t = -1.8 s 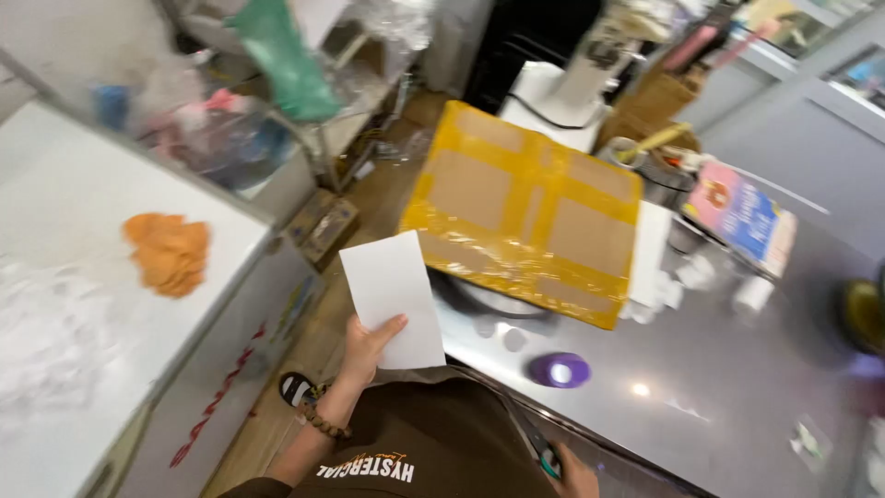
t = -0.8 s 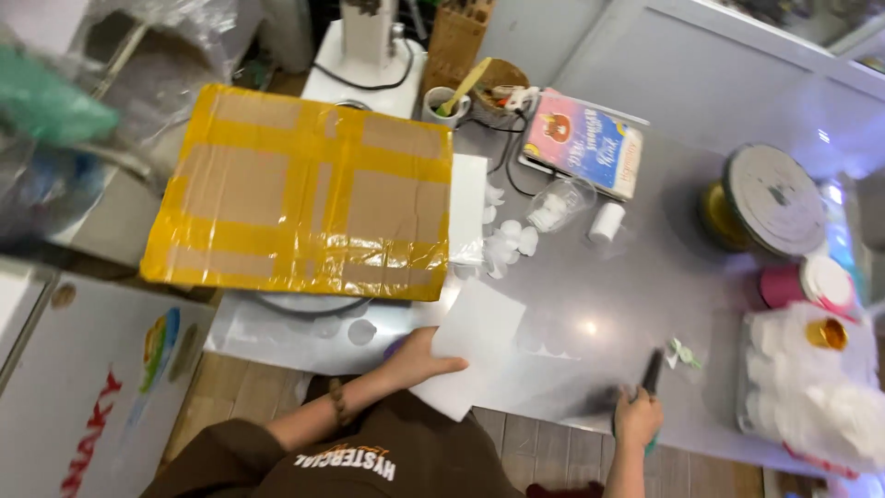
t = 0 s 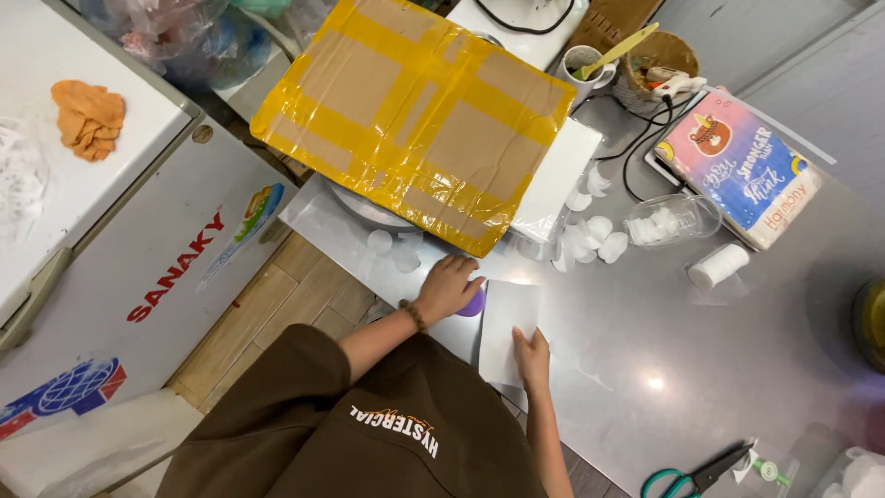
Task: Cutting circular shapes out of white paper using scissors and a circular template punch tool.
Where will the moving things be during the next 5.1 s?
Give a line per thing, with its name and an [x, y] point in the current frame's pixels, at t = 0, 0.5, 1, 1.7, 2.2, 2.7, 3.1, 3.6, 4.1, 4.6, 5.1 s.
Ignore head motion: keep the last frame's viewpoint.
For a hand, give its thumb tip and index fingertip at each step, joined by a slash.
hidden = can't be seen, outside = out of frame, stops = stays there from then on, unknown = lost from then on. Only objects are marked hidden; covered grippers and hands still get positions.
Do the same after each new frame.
white paper sheet: [507, 332] [495, 335] [493, 332] [508, 312] [506, 313] [509, 303] [508, 291] [509, 279] [577, 326] [579, 316] [546, 343]
purple circle punch: [470, 300] [499, 295] [497, 292] [498, 299] [496, 297] [493, 299] [489, 303] [492, 305] [485, 297] stops
left hand: [481, 280]/[476, 269] [505, 266]/[497, 269] [491, 263]/[489, 267] [494, 271]/[495, 268] [484, 274]/[491, 275] [485, 279]/[495, 268] [480, 280]/[485, 274] [479, 280]/[490, 265] [557, 327]/[567, 312] [575, 298]/[584, 318] [549, 318]/[556, 308]
right hand: [516, 329]/[516, 329] [504, 324]/[504, 329] [506, 324]/[505, 322] [515, 321]/[517, 318] [512, 321]/[513, 316] [520, 326]/[523, 317] [514, 312]/[517, 303] [514, 314]/[520, 303] [620, 353]/[603, 332] [566, 354]/[560, 359] [547, 329]/[548, 326]

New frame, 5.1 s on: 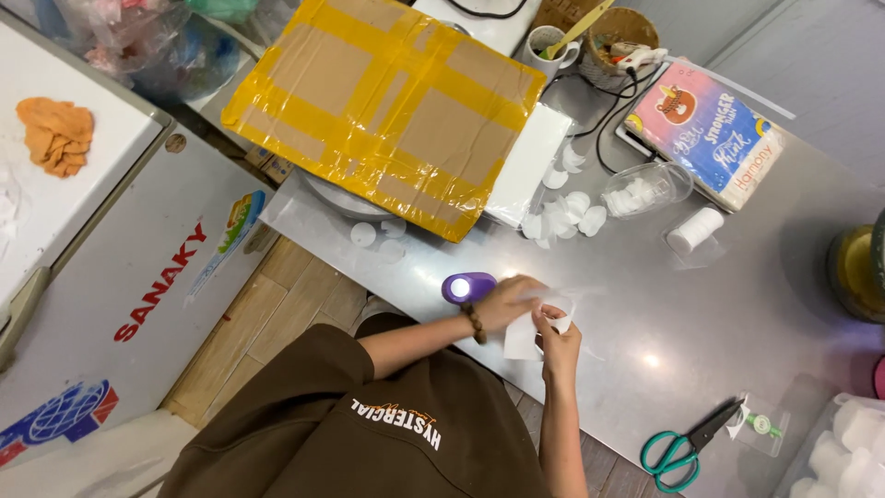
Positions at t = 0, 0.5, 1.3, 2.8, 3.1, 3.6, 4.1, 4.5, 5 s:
white paper sheet: [536, 326] [528, 299] [487, 324] [490, 306] [492, 307] [498, 290] [494, 269] [496, 264] [501, 275]
left hand: [537, 301]/[544, 290] [490, 260]/[486, 259] [471, 256]/[471, 257] [473, 259]/[470, 261] [466, 262]/[466, 267] [474, 262]/[477, 250] [475, 266]/[473, 254] [467, 266]/[471, 269] [477, 269]/[479, 263]
right hand: [536, 312]/[538, 310] [521, 307]/[524, 308] [484, 325]/[485, 329] [492, 328]/[501, 316] [491, 329]/[500, 318] [496, 318]/[505, 314] [492, 306]/[501, 298] stops

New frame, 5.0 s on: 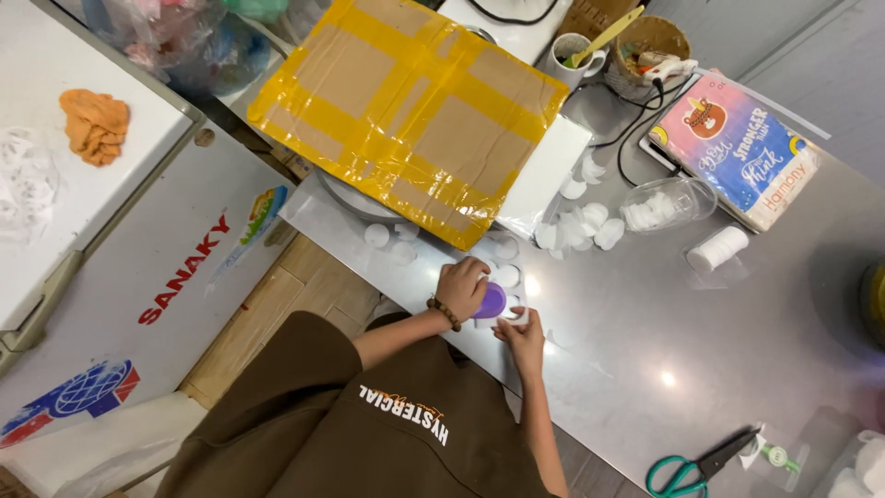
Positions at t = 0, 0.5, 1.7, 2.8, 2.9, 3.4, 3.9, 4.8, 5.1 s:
white paper sheet: [507, 286] [617, 359] [650, 365] stops
purple circle punch: [488, 299] [477, 309] [452, 269] [438, 274] stops
stack of white paper circles: hidden hidden [493, 307] [561, 303] [568, 309] [575, 319] stops
thin white paper circles: hidden hidden [493, 293] [493, 293] [493, 293] [505, 300] [501, 298] [538, 288] [542, 301]
left hand: [483, 279]/[486, 273] [487, 304]/[486, 290] [458, 253]/[446, 240] [473, 300]/[476, 289] [482, 317]/[489, 303] [502, 306]/[503, 271] [492, 306]/[502, 286] [531, 286]/[543, 265] [540, 286]/[535, 276]
right hand: [502, 319]/[512, 309] [610, 403]/[621, 395] [503, 301]/[512, 293] [551, 309]/[576, 298] [557, 317]/[583, 308] [494, 313]/[518, 297] [490, 309]/[511, 295] [569, 306]/[557, 285] [555, 309]/[554, 309]

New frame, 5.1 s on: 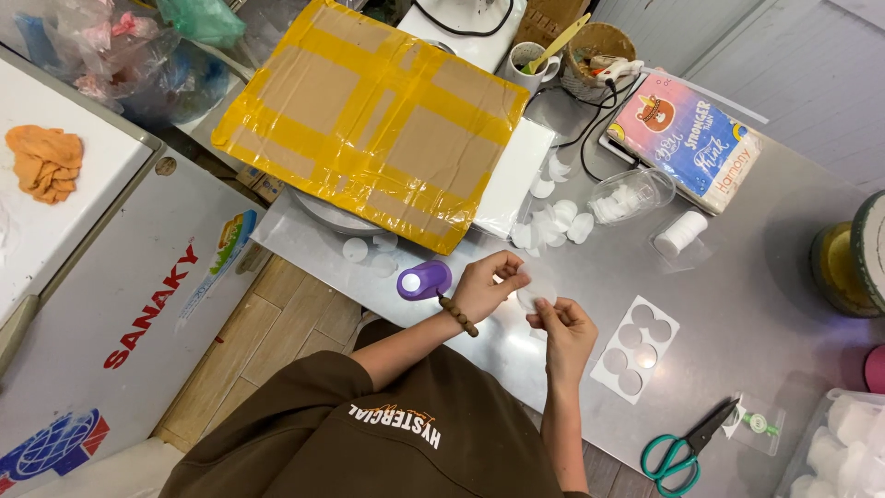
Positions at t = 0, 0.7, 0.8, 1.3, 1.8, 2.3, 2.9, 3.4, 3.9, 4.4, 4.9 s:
stack of white paper circles: [561, 311] [561, 311] [561, 311] [561, 311] [561, 311] [561, 282] [689, 249] stops
thin white paper circles: [534, 290] [534, 282] [532, 281] [542, 281] [567, 289] hidden hidden [557, 300] [582, 289] [572, 311] [580, 321]
left hand: [527, 280]/[521, 271] [514, 258]/[510, 270] [518, 261]/[508, 273] [529, 279]/[534, 253] [536, 292]/[560, 276] [552, 274]/[565, 248] [555, 321]/[562, 292] [545, 315]/[549, 292] [562, 317]/[568, 286] [559, 342]/[571, 300] [560, 345]/[561, 327]
right hand: [543, 301]/[542, 301] [561, 299]/[554, 293] [559, 298]/[552, 289] [538, 307]/[531, 301] [570, 302]/[536, 292] [564, 284]/[566, 273] [683, 255]/[720, 243] [658, 281]/[689, 268] [605, 305]/[562, 294] [587, 332]/[553, 319] [593, 345]/[562, 320]

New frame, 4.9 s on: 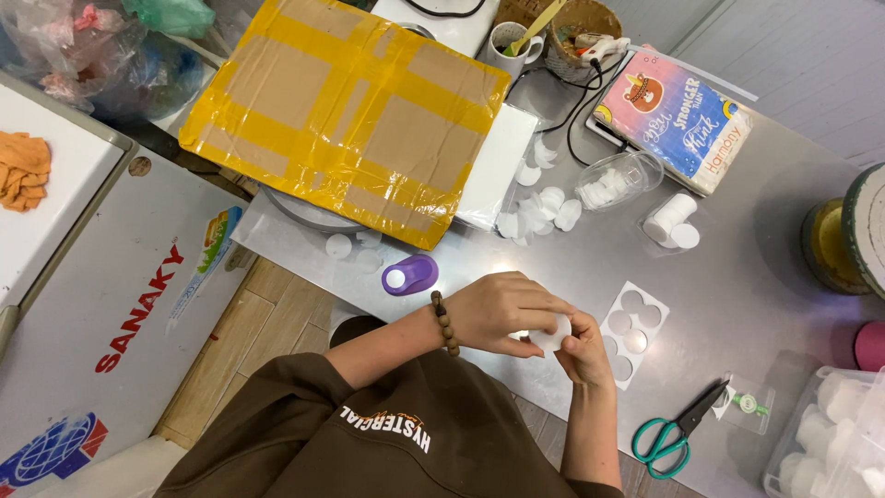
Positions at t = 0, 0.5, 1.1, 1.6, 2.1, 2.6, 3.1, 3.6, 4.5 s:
thin white paper circles: [550, 332] [558, 306] [550, 308] [520, 310] [517, 310] [507, 288] [527, 316] [527, 299] [523, 293]
left hand: [537, 349]/[537, 331] [549, 310]/[546, 296] [541, 304]/[539, 292] [520, 308]/[512, 304] [511, 306]/[503, 307] [506, 285]/[504, 275] [507, 214]/[495, 204] [520, 307]/[526, 289] [518, 306]/[525, 279]
right hand: [573, 344]/[544, 318] [555, 316]/[560, 309] [551, 312]/[545, 313] [518, 315]/[520, 316] [519, 315]/[515, 319] [513, 291]/[509, 295] [541, 315]/[550, 307] [529, 295]/[539, 296] [524, 298]/[533, 291]

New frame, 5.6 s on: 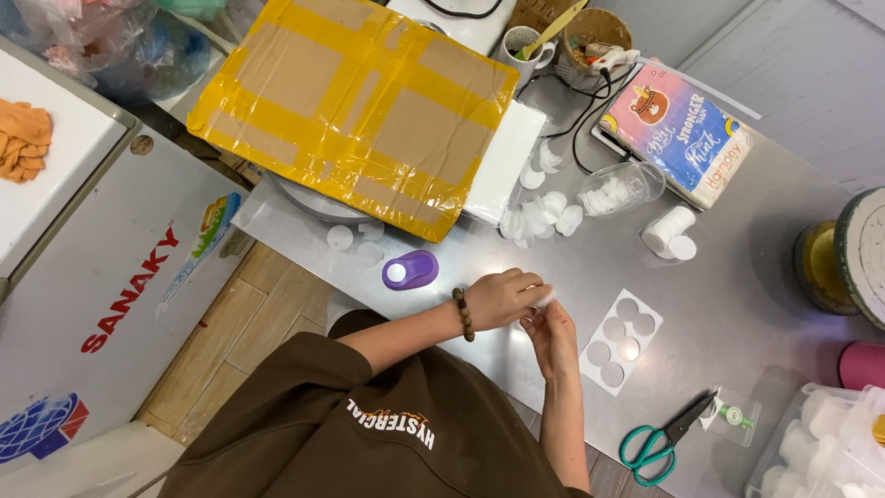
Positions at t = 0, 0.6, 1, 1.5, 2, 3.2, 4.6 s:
thin white paper circles: [543, 297] [549, 322] [564, 337] [577, 358] [576, 359] [567, 319] hidden
left hand: [528, 309]/[547, 289] [537, 335]/[543, 315] [551, 360]/[555, 336] [552, 378]/[557, 358] [560, 385]/[555, 361] [560, 317]/[551, 300] [507, 230]/[494, 217]
right hand: [556, 302]/[539, 309] [566, 327]/[541, 313] [591, 341]/[555, 324] [616, 368]/[559, 328] [610, 369]/[565, 349] [565, 326]/[566, 324] [588, 344]/[609, 347]

